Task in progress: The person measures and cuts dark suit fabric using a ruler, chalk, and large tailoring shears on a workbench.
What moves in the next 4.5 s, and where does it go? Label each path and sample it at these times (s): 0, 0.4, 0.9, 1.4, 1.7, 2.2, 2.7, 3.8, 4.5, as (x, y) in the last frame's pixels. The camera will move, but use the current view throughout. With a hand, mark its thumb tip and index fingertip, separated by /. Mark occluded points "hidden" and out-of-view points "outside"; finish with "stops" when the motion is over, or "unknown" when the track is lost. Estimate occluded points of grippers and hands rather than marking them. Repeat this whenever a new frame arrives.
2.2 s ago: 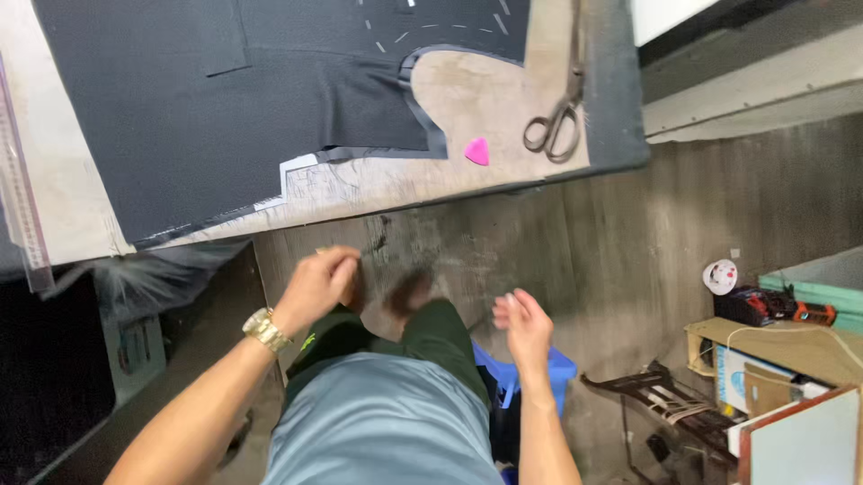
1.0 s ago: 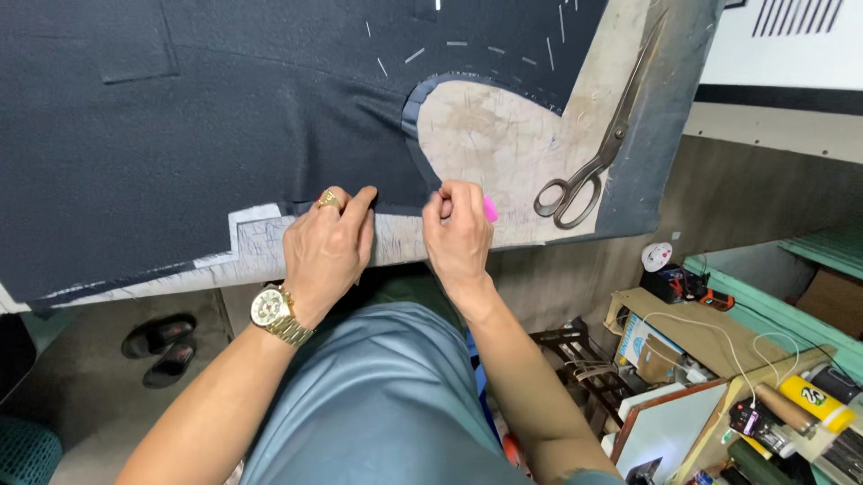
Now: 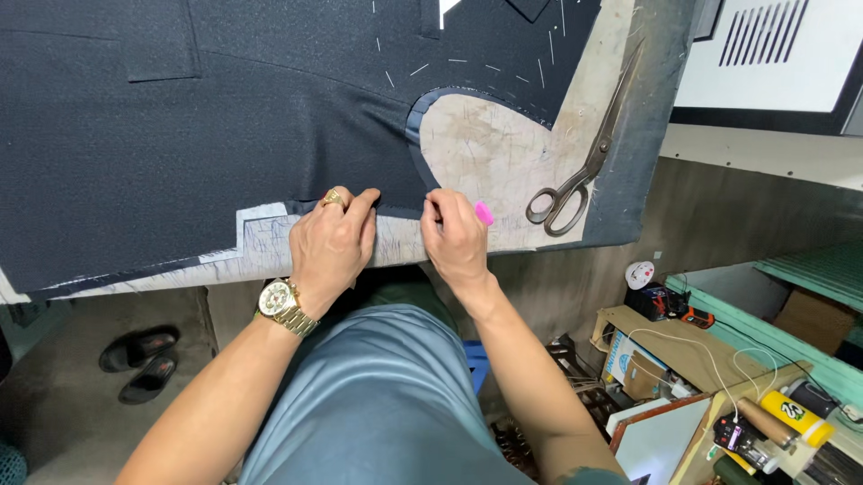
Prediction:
dark suit jacket panel: (243, 115) (244, 118) (248, 110) (257, 129) (251, 130) (251, 128) (242, 104) (220, 93) (220, 93)
left hand: (371, 210)/(376, 195) (374, 211)/(380, 196) (397, 217)/(404, 202) (402, 218)/(411, 200) (401, 219)/(410, 200) (404, 219)/(413, 201) (271, 164)/(275, 138) (305, 270)/(284, 213) (240, 295)/(257, 277)
right hand: (432, 202)/(428, 198) (425, 202)/(426, 206) (613, 212)/(635, 207) (434, 198)/(432, 187) (442, 197)/(437, 191) (426, 199)/(425, 203) (383, 193)/(373, 176) (349, 239)/(337, 220) (350, 227)/(348, 210)

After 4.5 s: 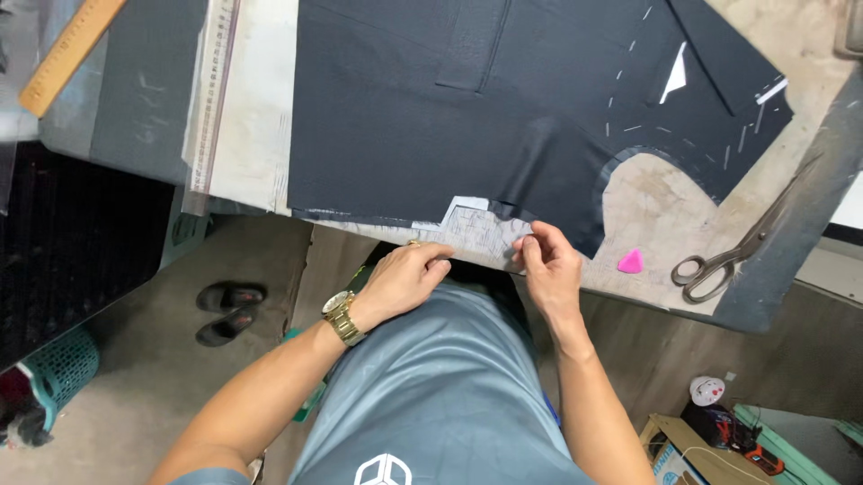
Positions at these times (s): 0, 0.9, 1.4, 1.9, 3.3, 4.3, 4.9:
dark suit jacket panel: (492, 101) (493, 106) (482, 110) (484, 114) (459, 86) (409, 136) (430, 171)
large tailoring shears: (744, 247) (744, 247) (744, 247) (744, 247) (744, 247) (756, 253) (657, 335)
left hand: (443, 262)/(454, 253) (303, 17)/(294, 35) (301, 30)/(299, 40) (337, 131)/(329, 135) outside (537, 229)/(546, 219) (544, 239)/(547, 231)
right hand: (528, 238)/(530, 224) (725, 24)/(713, 33) unknown

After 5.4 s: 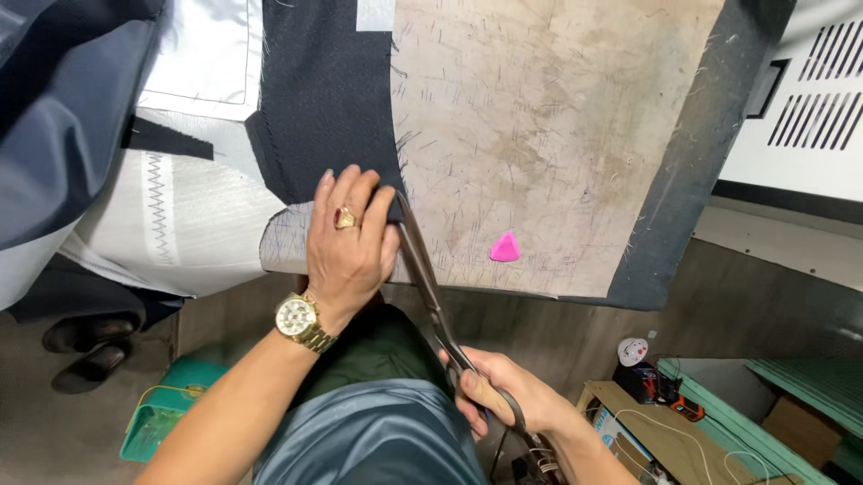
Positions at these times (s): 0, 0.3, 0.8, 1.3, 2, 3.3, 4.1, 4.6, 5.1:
dark suit jacket panel: (196, 128) (196, 129) (202, 130) (205, 133) (196, 130) (173, 89) outside outside outside
large tailoring shears: (442, 330) (447, 321) (434, 310) (431, 309) (421, 283) (456, 270) (393, 193) (386, 180) (387, 179)
left hand: (386, 215)/(389, 190) (382, 213)/(394, 212) (380, 217)/(392, 213) (379, 217)/(391, 213) (376, 217)/(390, 213) (400, 196)/(380, 172) (351, 175)/(354, 187) (336, 170)/(347, 180) (320, 163)/(334, 172)
right hand: (461, 377)/(436, 372) (453, 377)/(443, 381) (425, 361)/(426, 360) (418, 362)/(424, 358) (399, 337)/(406, 333) (432, 326)/(432, 315) (373, 240)/(365, 247) (348, 224)/(351, 234) (351, 225)/(357, 223)

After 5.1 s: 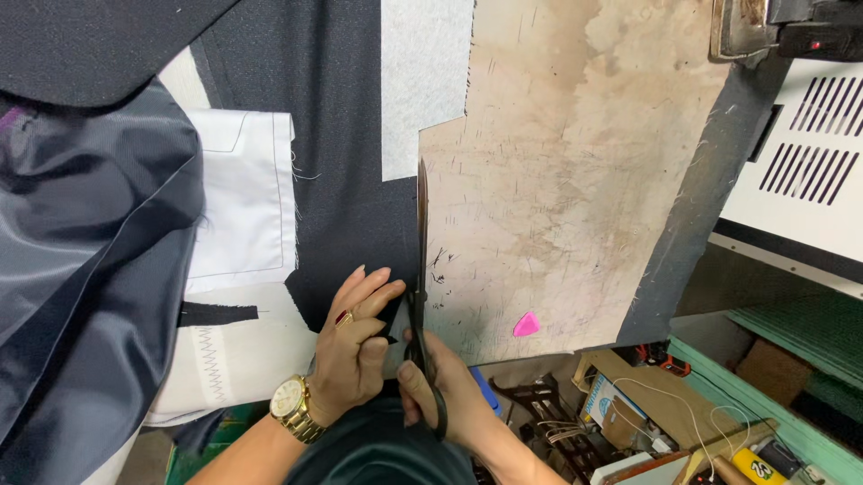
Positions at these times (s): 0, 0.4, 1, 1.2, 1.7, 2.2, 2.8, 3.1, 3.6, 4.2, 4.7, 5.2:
large tailoring shears: (419, 299) (417, 290) (416, 288) (416, 285) (417, 291) (415, 292) (414, 285) (413, 283) (508, 304) (446, 292) (423, 290) (416, 287)
left hand: (375, 344)/(382, 333) (375, 344)/(382, 337) (372, 345)/(379, 335) (373, 346)/(382, 343) (372, 345)/(381, 335) (373, 344)/(382, 337) (366, 344)/(377, 341) (366, 344)/(374, 334) (394, 300)/(401, 289) (418, 317)/(403, 318) (378, 336)/(375, 329) (380, 337)/(377, 331)
right hand: (399, 367)/(394, 339) (387, 353)/(390, 342) (384, 351)/(388, 346) (388, 353)/(386, 342) (388, 362)/(391, 342) (383, 358)/(388, 348) (378, 343)/(386, 337) (378, 341)/(385, 332) (469, 358)/(467, 351) (439, 344)/(429, 340) (412, 353)/(394, 341) (392, 345)/(393, 349)

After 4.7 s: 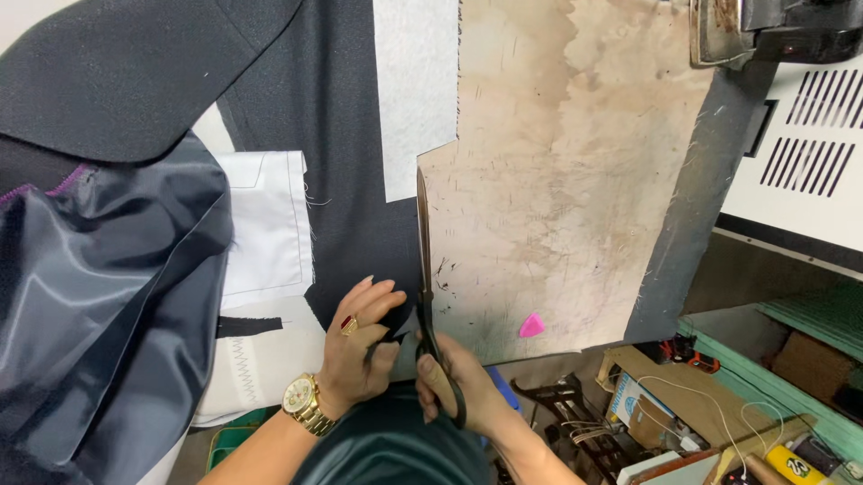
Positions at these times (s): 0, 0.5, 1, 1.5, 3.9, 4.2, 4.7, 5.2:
dark suit jacket panel: (236, 216) (235, 218) (235, 214) (236, 215) (198, 216) stops
large tailoring shears: (426, 299) (419, 295) (418, 295) (418, 294) (638, 271) stops
pink triangular tailor's chalk: (531, 326) (531, 326) (531, 326) (531, 326) (622, 325) (669, 274) (661, 280) (659, 279)
red hand brush: hidden hidden hidden hidden outside (459, 296) (200, 233) outside
left hand: (387, 343)/(385, 336) (389, 343)/(387, 338) (387, 342)/(386, 335) (385, 344)/(385, 336) outside (401, 371)/(395, 367) (177, 361)/(166, 348) outside
right hand: (419, 357)/(404, 347) (402, 350)/(403, 354) (398, 349)/(400, 352) (402, 353)/(398, 349) (629, 326)/(642, 317) (678, 281)/(691, 272) (676, 285)/(693, 274) (560, 158)/(558, 142)

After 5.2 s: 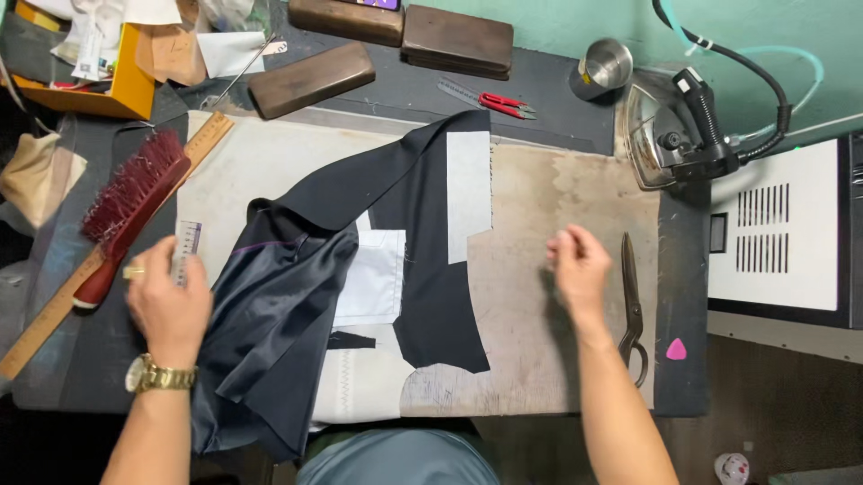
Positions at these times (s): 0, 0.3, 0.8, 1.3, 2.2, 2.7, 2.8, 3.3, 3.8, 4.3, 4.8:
dark suit jacket panel: (344, 276) (348, 279) (276, 215) (347, 233) (329, 213) (293, 229) (294, 235) (294, 249) (302, 253) stops
left hand: (192, 261)/(172, 240) (262, 269)/(232, 232) (128, 253)/(106, 227) (154, 351)/(140, 314) (236, 236)/(218, 264) (235, 317)/(233, 322) (231, 339)/(231, 349) (241, 380)/(241, 375) (256, 363)/(264, 352) (323, 355)/(324, 339) (410, 272)/(417, 250)
right hand: (563, 237)/(562, 230) (458, 152)/(446, 122) (593, 61)/(572, 46) (543, 311)/(537, 299) (526, 204)/(546, 195) (465, 301)/(484, 282) (460, 319)/(474, 299) (463, 341)/(483, 315) (364, 390)/(359, 376) (410, 368)/(406, 356) (433, 346)/(435, 327)

